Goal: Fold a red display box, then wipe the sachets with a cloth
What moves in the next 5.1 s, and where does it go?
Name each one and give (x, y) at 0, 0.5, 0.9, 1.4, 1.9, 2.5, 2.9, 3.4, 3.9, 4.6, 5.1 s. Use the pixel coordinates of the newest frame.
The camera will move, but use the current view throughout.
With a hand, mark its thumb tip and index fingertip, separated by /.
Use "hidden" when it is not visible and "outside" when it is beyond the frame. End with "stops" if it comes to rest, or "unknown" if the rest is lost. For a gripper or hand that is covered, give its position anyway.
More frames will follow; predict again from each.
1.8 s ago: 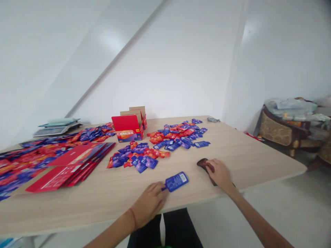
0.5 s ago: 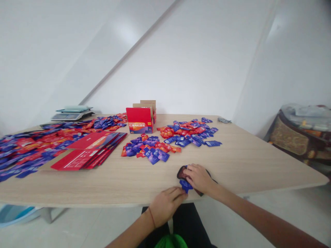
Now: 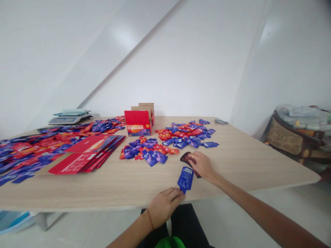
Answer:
dark brown cloth: (191, 163) (186, 185) (186, 180) (190, 171) (197, 163) (200, 166) (200, 167) (200, 167) (199, 165) (178, 187) (183, 174)
blue-purple sachet: (186, 179) (185, 178) (184, 184) (185, 180) (186, 179) (180, 178) (178, 179) (179, 179) (179, 181) (178, 177) (178, 183)
left hand: (180, 204)/(187, 198) (181, 204)/(187, 198) (181, 204)/(188, 198) (180, 204)/(188, 197) (182, 205)/(187, 198) (174, 189)/(170, 183) (169, 193)/(170, 190) (176, 204)/(179, 200) stops
right hand: (190, 160)/(188, 160) (183, 183)/(182, 183) (184, 179)/(183, 179) (188, 170)/(185, 169) (196, 159)/(194, 159) (201, 163)/(198, 161) (201, 163)/(198, 162) (199, 165)/(197, 162) (200, 161)/(197, 160) (176, 187)/(174, 186) (181, 173)/(179, 173)

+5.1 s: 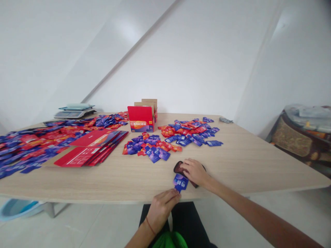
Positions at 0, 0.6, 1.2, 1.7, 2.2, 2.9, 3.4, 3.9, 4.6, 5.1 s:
dark brown cloth: (186, 172) (185, 164) (182, 178) (187, 166) (221, 159) (225, 163) stops
blue-purple sachet: (181, 180) (182, 179) (182, 185) (183, 179) (188, 176) (196, 170) (190, 164) (177, 153) (172, 153) (173, 154)
left hand: (178, 201)/(183, 198) (179, 202)/(184, 198) (179, 202)/(183, 199) (178, 202)/(183, 199) (181, 195)/(185, 193) (189, 175)/(188, 168) (177, 166)/(188, 160) (164, 155)/(178, 146) (159, 161)/(169, 158) (152, 159)/(162, 153)
right hand: (184, 171)/(182, 170) (187, 161)/(184, 160) (180, 177)/(178, 177) (184, 164)/(183, 165) (219, 155)/(217, 155) (226, 160)/(224, 158) stops

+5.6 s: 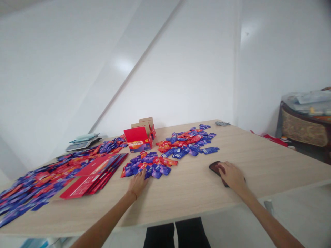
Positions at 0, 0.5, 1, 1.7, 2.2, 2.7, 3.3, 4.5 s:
blue-purple sachet: (164, 169) (164, 169) (164, 169) (164, 169) (164, 169) (164, 169) (156, 168) (155, 172)
blue-purple sachet: (156, 174) (156, 174) (156, 174) (156, 174) (148, 179) (130, 183) stops
left hand: (146, 178)/(146, 169) (151, 180)/(152, 168) (128, 182)/(141, 176) (131, 176)/(131, 166) (151, 190)/(152, 181) (159, 186)/(161, 173) (153, 186)/(156, 180) (165, 211)/(171, 196)

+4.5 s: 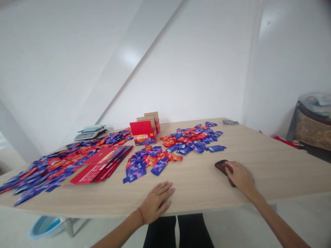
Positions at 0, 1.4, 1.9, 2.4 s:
blue-purple sachet: (184, 150) (184, 150) (191, 146) (198, 159)
left hand: (169, 203)/(175, 190) (196, 154)/(198, 154) (195, 151)/(200, 152) (195, 157)/(194, 155)

